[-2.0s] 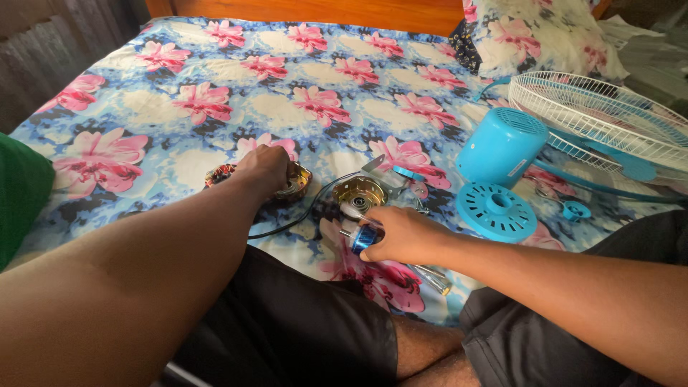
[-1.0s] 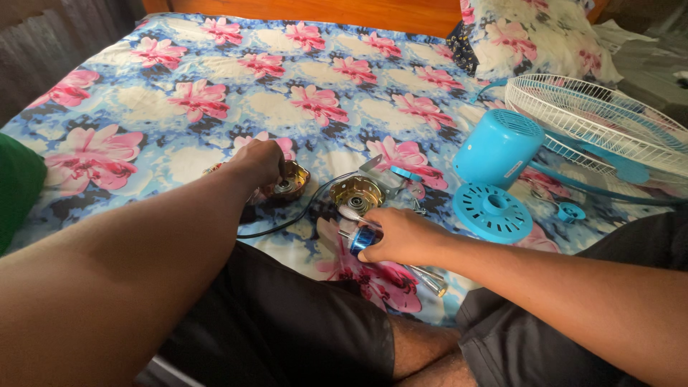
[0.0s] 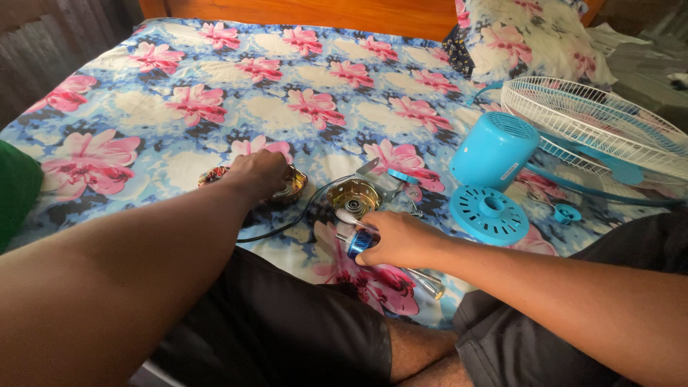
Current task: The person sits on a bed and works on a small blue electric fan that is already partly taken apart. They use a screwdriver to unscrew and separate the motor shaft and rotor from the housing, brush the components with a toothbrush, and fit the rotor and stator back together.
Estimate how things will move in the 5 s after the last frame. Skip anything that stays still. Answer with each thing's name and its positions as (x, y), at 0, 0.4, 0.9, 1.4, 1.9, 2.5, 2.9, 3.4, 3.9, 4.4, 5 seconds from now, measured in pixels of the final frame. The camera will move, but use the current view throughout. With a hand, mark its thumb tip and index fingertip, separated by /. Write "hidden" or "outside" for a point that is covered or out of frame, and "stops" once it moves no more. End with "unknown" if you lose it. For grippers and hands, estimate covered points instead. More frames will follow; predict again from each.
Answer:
blue rotor with steel shaft: (360, 243) (362, 227) (370, 179) (378, 183) (360, 163) (378, 177) (368, 184) (344, 173) (352, 153) (347, 132) (347, 132)
clear purple toothbrush: (365, 225) (368, 210) (413, 194) (434, 197) (446, 215) (413, 178) (449, 151) (414, 201) (417, 136) (396, 150) (384, 148)
left hand: (282, 185)/(279, 175) (278, 125)/(284, 133) (356, 157)/(373, 161) (381, 152)/(388, 163) (375, 179)/(353, 140) (386, 206)/(369, 127) (374, 207)/(365, 159) (357, 145)/(348, 156) (374, 160)/(362, 144) (370, 144)/(353, 115) (367, 150)/(346, 106)
right hand: (360, 262)/(362, 234) (355, 246)/(357, 222) (374, 177)/(378, 171) (398, 152)/(399, 164) (407, 199)/(405, 197) (385, 186)/(383, 186) (428, 137)/(429, 142) (404, 226)/(403, 208) (417, 149)/(402, 139) (395, 157)/(396, 165) (378, 154)/(387, 156)

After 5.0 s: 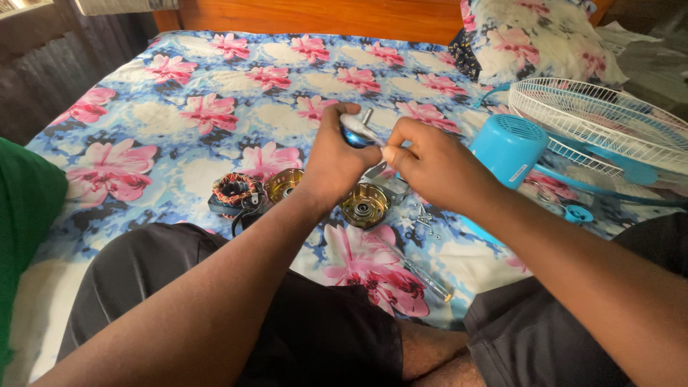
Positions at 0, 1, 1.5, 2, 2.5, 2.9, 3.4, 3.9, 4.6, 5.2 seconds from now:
blue rotor with steel shaft: (357, 135) (362, 143) (360, 138) (365, 151) (359, 147) (369, 151) (372, 144) (380, 148) stops
clear purple toothbrush: (392, 151) (445, 102) (426, 131) (431, 126) (434, 116) (406, 156) (430, 131) (412, 185) stops
left hand: (376, 152)/(356, 112) (381, 158)/(359, 118) (382, 149)/(355, 116) (374, 140)/(393, 119) (363, 139)/(383, 130) (393, 160)/(383, 151) (387, 137)/(384, 145) (370, 124)/(396, 152) stops
right hand: (387, 156)/(395, 158) (439, 90)/(427, 105) (409, 138)/(420, 137) (430, 135)/(432, 141) (426, 123)/(428, 131) (414, 159)/(416, 162) (418, 140)/(422, 144) (394, 143)/(391, 170) (393, 160)/(389, 173) (390, 162)/(383, 181)

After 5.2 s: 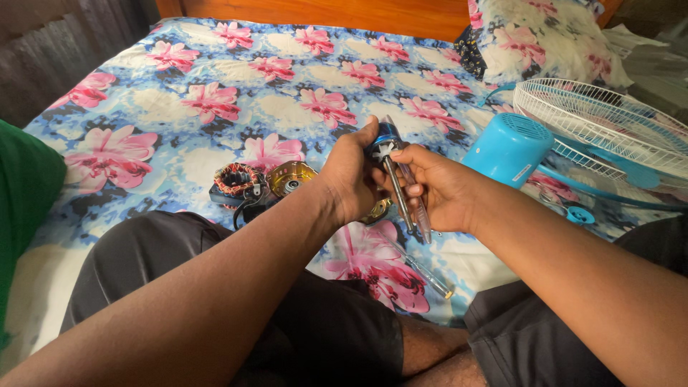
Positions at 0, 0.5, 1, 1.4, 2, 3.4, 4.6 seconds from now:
blue rotor with steel shaft: (384, 141) (385, 141) (382, 141) (379, 139) (381, 140) (384, 138) (351, 125)
left hand: (372, 119)/(399, 146) (371, 118)/(400, 151) (365, 119)/(402, 146) (363, 113)/(401, 144) (363, 114)/(410, 141) (395, 141)/(390, 142) (364, 126)/(359, 127)

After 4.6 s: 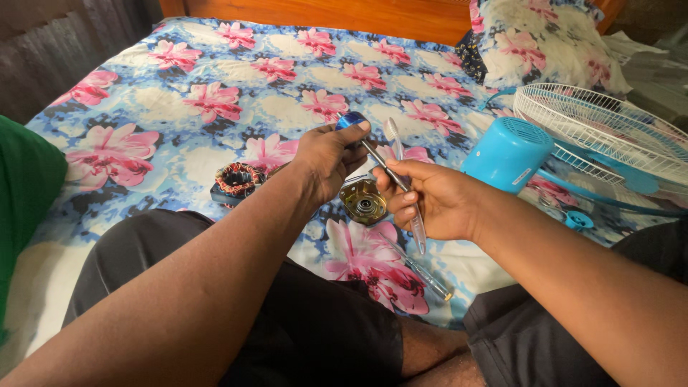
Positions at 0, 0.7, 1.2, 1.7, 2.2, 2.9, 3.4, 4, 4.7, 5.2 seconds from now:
blue rotor with steel shaft: (353, 126) (356, 133) (347, 142) (335, 141) (351, 147) (383, 150) (386, 150) (350, 138) (344, 135) (359, 143)
clear purple toothbrush: (406, 184) (413, 177) (386, 171) (375, 196) (392, 176) (409, 187) (411, 185) (386, 162) (382, 179) (396, 164)
left hand: (365, 127)/(361, 128) (352, 110)/(363, 128) (334, 127)/(369, 139) (316, 131)/(353, 134) (337, 130)/(366, 142) (379, 120)/(393, 152) (376, 123)/(393, 154) (329, 131)/(371, 132) (321, 121)/(361, 129) (350, 112)/(365, 131)
right hand: (389, 162)/(384, 177) (397, 157)/(389, 173) (382, 179)/(387, 202) (374, 191)/(386, 229) (386, 177)/(394, 203) (393, 158)/(394, 174) (390, 161)/(389, 173) (392, 155)/(394, 178) (385, 164)/(388, 196) (395, 164)/(405, 183)

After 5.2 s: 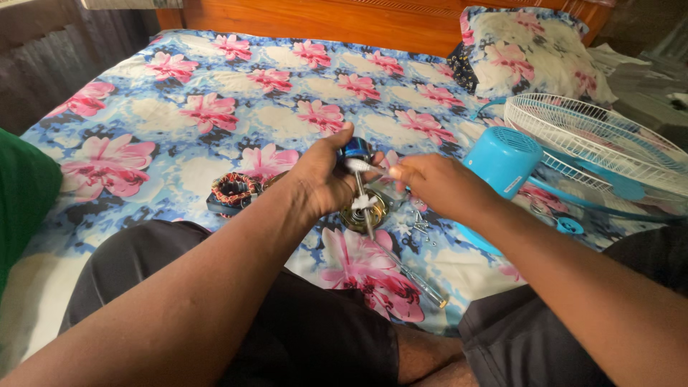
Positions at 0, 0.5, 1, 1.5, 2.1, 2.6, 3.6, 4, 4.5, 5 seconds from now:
blue rotor with steel shaft: (355, 154) (337, 153) (342, 152) (338, 150) (345, 152) (365, 171) (350, 140) (345, 153) (346, 150) (348, 143)
clear purple toothbrush: (391, 174) (386, 176) (379, 177) (377, 177) (374, 183) (397, 183) (394, 153) (389, 178) (381, 165) (390, 159)
left hand: (345, 123)/(360, 142) (311, 135)/(353, 145) (326, 133)/(371, 142) (318, 143)/(360, 146) (322, 143)/(363, 145) (377, 147)/(377, 169) (371, 155)/(343, 98) (364, 171)/(342, 119) (369, 164)/(338, 122) (364, 155)/(337, 108)
right hand: (390, 175)/(400, 193) (388, 171)/(394, 186) (384, 173)/(389, 191) (381, 177)/(385, 195) (379, 183)/(384, 184) (396, 181)/(408, 175) (398, 161)/(389, 157) (390, 179)/(380, 177) (375, 174)/(371, 159) (391, 166)/(384, 164)

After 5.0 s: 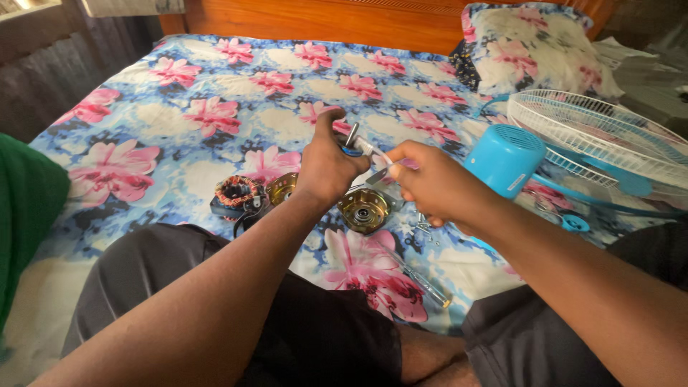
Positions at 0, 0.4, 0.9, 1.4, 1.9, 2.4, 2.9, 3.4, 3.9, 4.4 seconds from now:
blue rotor with steel shaft: (348, 148) (361, 147) (377, 152) (373, 154) (352, 153) (360, 173) (332, 153) (342, 144) (368, 140) (376, 141)
clear purple toothbrush: (389, 162) (403, 159) (453, 183) (446, 176) (412, 184) (404, 199) (421, 169) (428, 155) (476, 99) (477, 101)
left hand: (364, 159)/(336, 114) (385, 157)/(355, 130) (400, 175)/(369, 135) (399, 158)/(385, 155) (371, 172)/(356, 155) (373, 189)/(358, 167) (323, 124)/(339, 144) (329, 120)/(351, 149) (349, 113)/(386, 144) (359, 113)/(395, 139)
right hand: (390, 170)/(383, 167) (400, 161)/(390, 159) (415, 163)/(389, 143) (423, 165)/(394, 143) (395, 173)/(382, 155) (386, 188)/(377, 168) (398, 152)/(401, 170) (397, 157)/(398, 161) (439, 100)/(435, 103) (451, 88)/(440, 106)

